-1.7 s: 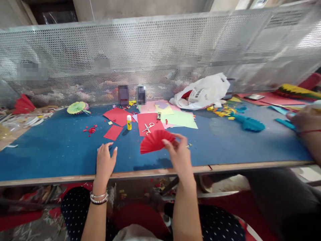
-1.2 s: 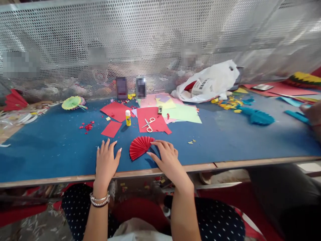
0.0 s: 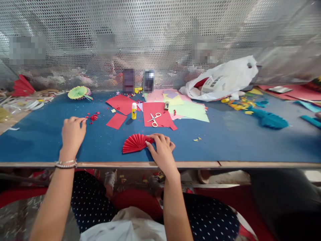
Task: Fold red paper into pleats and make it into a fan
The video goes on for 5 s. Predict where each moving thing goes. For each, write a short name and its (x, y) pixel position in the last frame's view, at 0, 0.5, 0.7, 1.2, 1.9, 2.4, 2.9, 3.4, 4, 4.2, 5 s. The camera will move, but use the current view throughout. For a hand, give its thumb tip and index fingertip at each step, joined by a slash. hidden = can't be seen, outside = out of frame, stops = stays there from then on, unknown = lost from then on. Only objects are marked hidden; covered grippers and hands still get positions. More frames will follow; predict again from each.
yellow glue stick: (134, 111) (134, 111) (134, 111) (134, 111) (133, 110) (127, 113) (130, 115) (131, 117) stops
left hand: (87, 123)/(87, 122) (92, 121)/(92, 122) (109, 108)/(110, 109) (88, 114)/(91, 114) (137, 111)/(134, 110) (132, 113)/(129, 115) (133, 117)/(131, 116) (133, 118)/(133, 117) (134, 119)/(133, 118) (134, 119)/(133, 118) (135, 118)/(135, 115)
right hand: (148, 142)/(148, 138) (148, 142)/(146, 139) (149, 143)/(147, 140) (151, 144)/(147, 140) (143, 113)/(143, 114) (142, 116)/(141, 116) (140, 110)/(138, 110) (138, 113)/(134, 110) (135, 114)/(134, 114) (136, 114)/(134, 116) (136, 113)/(135, 111)

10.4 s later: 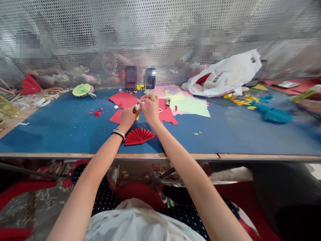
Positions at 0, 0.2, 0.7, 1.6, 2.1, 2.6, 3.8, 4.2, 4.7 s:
red pleated paper fan: (139, 136) (139, 136) (139, 136) (139, 136) (139, 136) (136, 137) (139, 121) (136, 122) (136, 126)
left hand: (141, 109)/(138, 109) (141, 108)/(138, 109) (138, 110)/(137, 111) (137, 111)/(137, 110) (141, 109)/(137, 110) (129, 102)/(125, 99) (138, 111)/(139, 112) (140, 111)/(141, 115) (142, 116)/(142, 116)
right hand: (139, 101)/(138, 102) (140, 101)/(138, 101) (137, 107)/(136, 101) (137, 107)/(136, 106) (147, 100)/(142, 98) (144, 141)/(145, 121) (150, 121)/(148, 111) (158, 113)/(151, 103) (152, 116)/(144, 109)

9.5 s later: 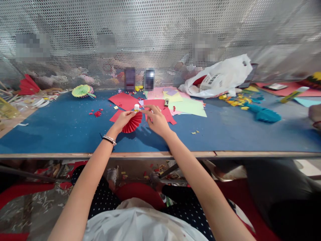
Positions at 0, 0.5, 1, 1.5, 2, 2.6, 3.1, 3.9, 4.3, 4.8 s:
red pleated paper fan: (133, 123) (135, 124) (135, 125) (130, 133) (133, 129) (135, 127) (142, 123) (143, 127) stops
left hand: (137, 112)/(139, 114) (140, 115)/(141, 114) (140, 115)/(141, 116) (143, 123)/(141, 125) (135, 113)/(133, 118) (138, 112)/(138, 112) (137, 111)/(137, 109) (139, 113)/(140, 113) stops
right hand: (150, 117)/(139, 109) (146, 114)/(142, 112) (146, 115)/(143, 115) (144, 115)/(143, 117) (144, 116)/(144, 116) (140, 115)/(144, 122) (145, 111)/(150, 117) stops

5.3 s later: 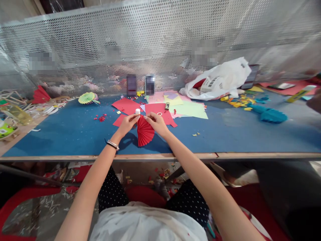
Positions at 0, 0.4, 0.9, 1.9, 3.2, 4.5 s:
red pleated paper fan: (145, 132) (145, 133) (145, 134) (136, 141) stops
left hand: (140, 116)/(142, 117) (143, 120)/(144, 117) (145, 124)/(146, 118) (105, 112)/(105, 110) (138, 120)/(139, 118) (141, 116)/(137, 113)
right hand: (145, 117)/(146, 120) (145, 120)/(146, 122) (148, 120)/(146, 121) (156, 112)/(153, 111) (143, 119)/(140, 116) (146, 108)/(147, 106)

